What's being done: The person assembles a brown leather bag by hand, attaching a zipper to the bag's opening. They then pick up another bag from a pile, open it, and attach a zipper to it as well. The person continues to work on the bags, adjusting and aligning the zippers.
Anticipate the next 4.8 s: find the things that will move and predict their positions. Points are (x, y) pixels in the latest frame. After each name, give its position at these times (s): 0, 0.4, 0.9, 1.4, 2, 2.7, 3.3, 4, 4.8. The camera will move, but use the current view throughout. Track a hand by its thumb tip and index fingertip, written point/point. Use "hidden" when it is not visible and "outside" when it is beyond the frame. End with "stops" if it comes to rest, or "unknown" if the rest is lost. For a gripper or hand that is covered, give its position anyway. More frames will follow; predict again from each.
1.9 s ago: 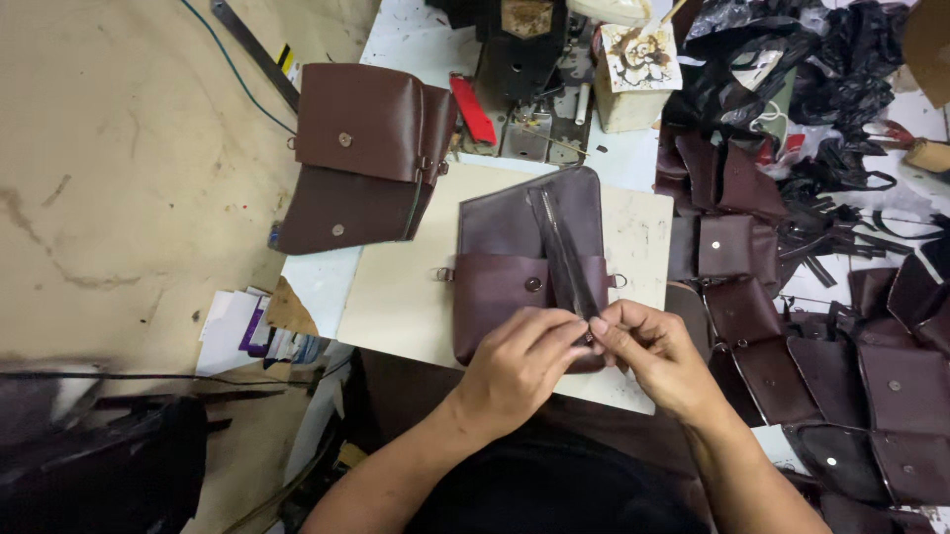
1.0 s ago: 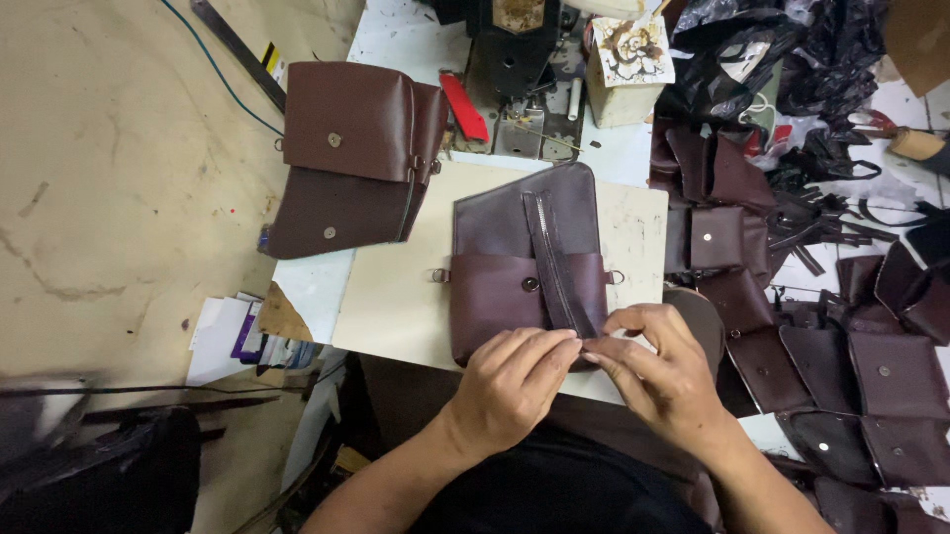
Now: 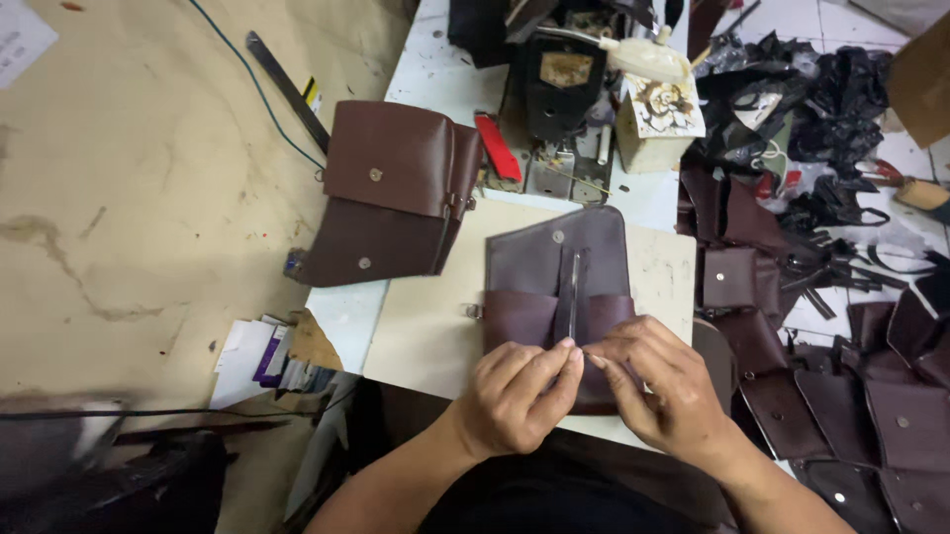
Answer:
brown leather flap bag: (557, 304) (557, 304) (557, 304) (557, 304) (557, 304) (557, 304) (564, 316) stops
dark brown zipper half: (567, 301) (564, 295) (578, 294) (539, 205) (524, 177) (524, 166) stops
dark brown zipper half: (580, 301) (582, 290) (601, 278) (694, 269) (886, 331) (695, 237) (516, 269) (524, 265) (507, 259)
left hand: (576, 366)/(578, 366) (572, 342)/(575, 338) (606, 320)/(608, 311) (469, 170)/(469, 168) (479, 128)/(485, 119) (667, 283)/(666, 270) (515, 296)/(508, 292) (519, 294)/(513, 292) (501, 288)/(493, 323)
right hand: (598, 372)/(589, 361) (603, 349)/(591, 341) (637, 314)/(629, 320) (824, 306)/(824, 304) outside (764, 242)/(795, 169) (606, 345)/(612, 319) (614, 332)/(612, 316) (613, 321)/(622, 314)

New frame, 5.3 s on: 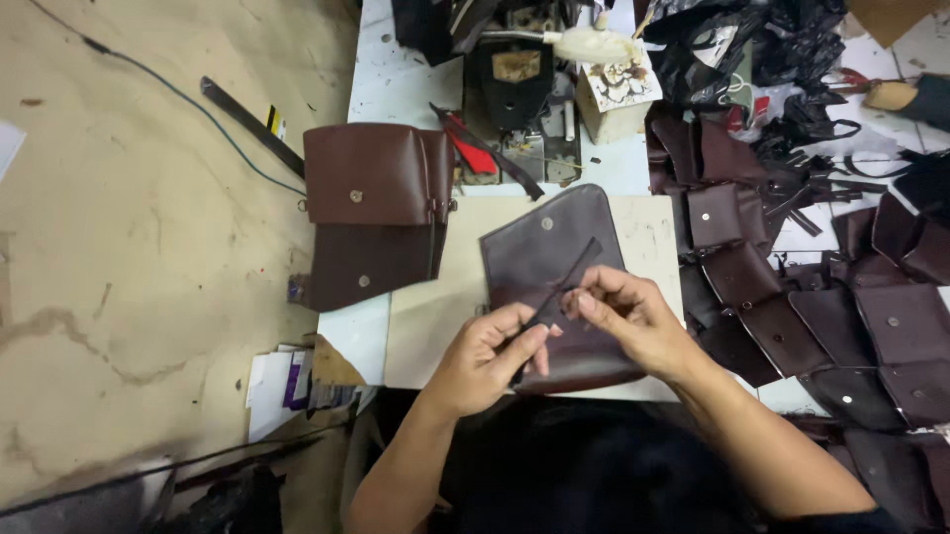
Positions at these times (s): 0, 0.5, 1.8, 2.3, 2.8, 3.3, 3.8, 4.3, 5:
dark brown zipper half: (552, 304) (560, 340) (650, 294) (670, 272) (659, 281) (653, 266) (587, 203) (623, 206) (693, 145)
left hand: (547, 334)/(556, 354) (496, 413)/(492, 428) (465, 307)/(450, 326) (444, 323)/(424, 333) (462, 308)/(464, 304) (470, 311)/(457, 319) (461, 321)/(448, 325) (464, 318)/(453, 325) (475, 319)/(461, 323)
right hand: (574, 306)/(565, 305) (590, 320)/(603, 327) (637, 243)/(632, 228) (659, 222)/(644, 223) (650, 234)/(631, 232) (660, 245)/(658, 229) (632, 167)/(654, 135) (675, 176)/(705, 150) (720, 142)/(744, 119)

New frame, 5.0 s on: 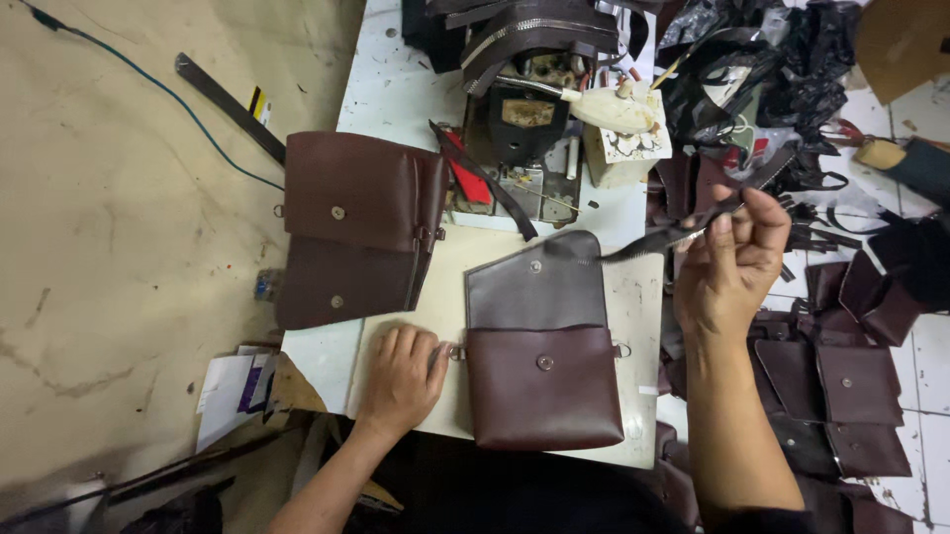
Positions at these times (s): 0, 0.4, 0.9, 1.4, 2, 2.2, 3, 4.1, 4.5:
dark brown zipper half: (485, 178) (485, 178) (485, 178) (535, 199) (579, 313) (583, 313) (742, 283) (627, 337) (629, 337)
dark brown zipper half: (698, 223) (596, 202) (587, 205) stops
left hand: (452, 356)/(438, 358) (451, 356)/(436, 356) (446, 356)/(433, 352) (446, 359)/(432, 359) (567, 370)/(565, 362) (576, 366)/(579, 371) (480, 369)/(477, 344) (487, 377)/(498, 346) (483, 358)/(491, 341)
right hand: (725, 226)/(753, 207) (624, 214)/(648, 198) (539, 263)/(535, 233) (562, 239)/(568, 246) (590, 304)/(591, 285) (585, 332)/(583, 314) (752, 300)/(753, 293) (617, 374)/(621, 380) (622, 362)/(616, 360)

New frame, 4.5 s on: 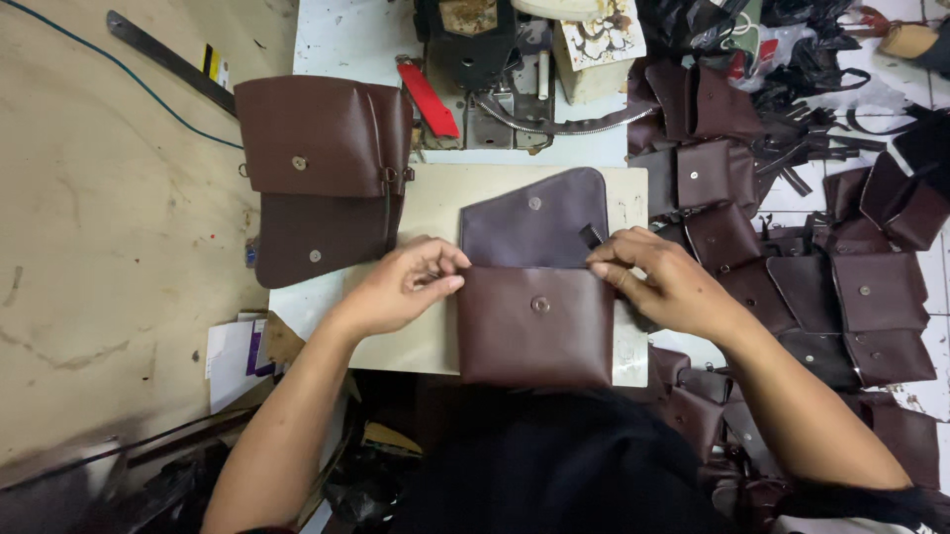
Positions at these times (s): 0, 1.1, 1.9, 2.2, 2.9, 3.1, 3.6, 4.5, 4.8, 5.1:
brown leather flap bag: (534, 279) (532, 277) (532, 276) (532, 277) (530, 287) (518, 282) (528, 287) (555, 288) (545, 293) (579, 262)
dark brown zipper half: (609, 255) (623, 284) (626, 286) (626, 288) (637, 263) (592, 258) (555, 301) (577, 310) (574, 317) (570, 348)
left hand: (458, 293)/(465, 275) (605, 275)/(584, 284) (577, 277)/(584, 283) (586, 284)/(585, 279) (476, 308)/(478, 285) (506, 336)/(520, 309) (493, 334)/(513, 308) (522, 346)/(523, 332) (525, 343)/(533, 304) (516, 358)/(514, 310)
right hand: (598, 278)/(592, 278) (588, 332)/(607, 269) (588, 334)/(609, 275) (587, 330)/(610, 273) (647, 252)/(627, 250) (571, 312)/(564, 267) (563, 350)/(561, 330) (584, 367)/(582, 340) (594, 364)/(585, 345) (584, 378)/(578, 367)

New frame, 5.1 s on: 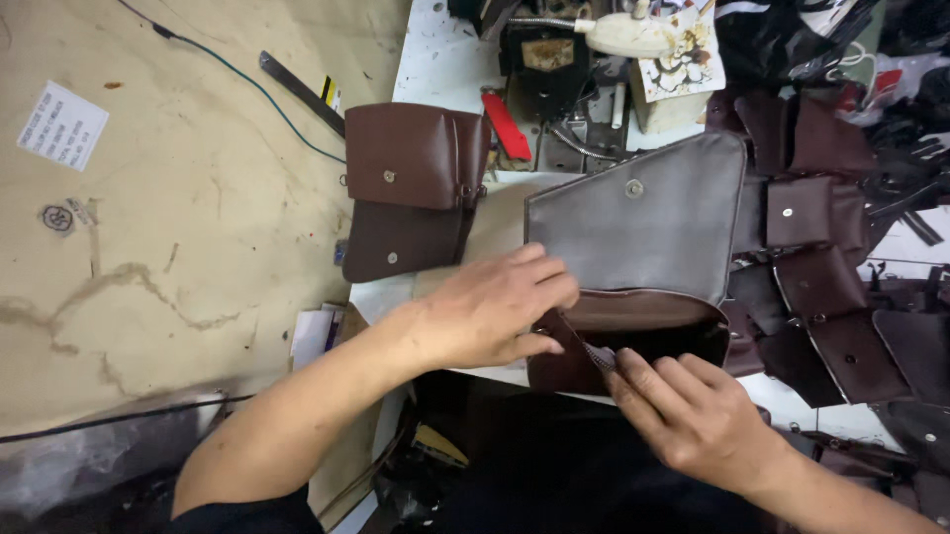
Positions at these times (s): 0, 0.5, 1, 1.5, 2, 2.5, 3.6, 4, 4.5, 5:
brown leather flap bag: (631, 285) (607, 297) (583, 316) (585, 318) (579, 318) (579, 316) (580, 320) (583, 325) stops
dark brown zipper half: (609, 360) (616, 336) (665, 311) (627, 316) (617, 315) (614, 316) (613, 310) (611, 315) (609, 320) (607, 326)
left hand: (557, 366)/(559, 320) (559, 358)/(568, 325) (561, 341)/(581, 314) (570, 347)/(597, 287) (578, 350)/(590, 291) (579, 347)/(582, 301) (579, 352)/(584, 302) (582, 353)/(587, 311) (583, 357)/(591, 306) (580, 356)/(592, 304)
right hand: (621, 393)/(615, 381) (626, 385)/(618, 363) (652, 321)/(657, 279) (630, 324)/(622, 320) (622, 331)/(608, 323) (622, 336)/(608, 326) (618, 325)/(622, 331) (613, 331)/(592, 309) (613, 335)/(595, 327) (611, 341)/(590, 331)

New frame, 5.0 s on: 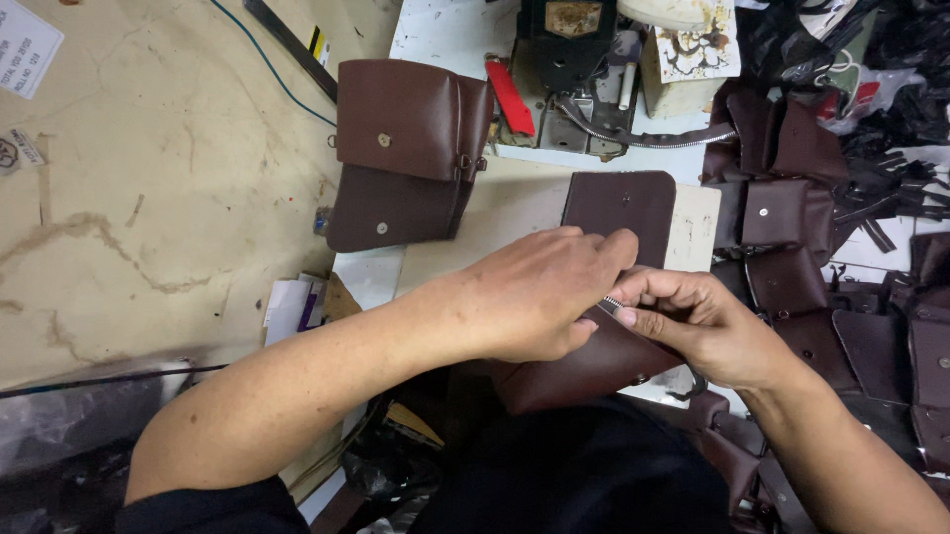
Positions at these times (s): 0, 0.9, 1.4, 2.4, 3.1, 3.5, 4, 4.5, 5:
brown leather flap bag: (597, 311) (597, 313) (591, 310) (574, 302) (567, 295) (558, 294) stops
dark brown zipper half: (620, 310) (620, 311) (610, 307) (595, 299) (588, 289) stops
left hand: (590, 339)/(610, 287) (593, 337)/(603, 301) (584, 330)/(587, 303) (555, 309)/(551, 297) (550, 307)/(541, 291) (547, 303)/(540, 290) (550, 300)/(542, 293) (540, 297)/(538, 294) (554, 301)/(537, 299)
right hand: (621, 325)/(600, 315) (624, 325)/(603, 319) (607, 316)/(592, 318) (599, 312)/(594, 321) (593, 307)/(587, 315) stops

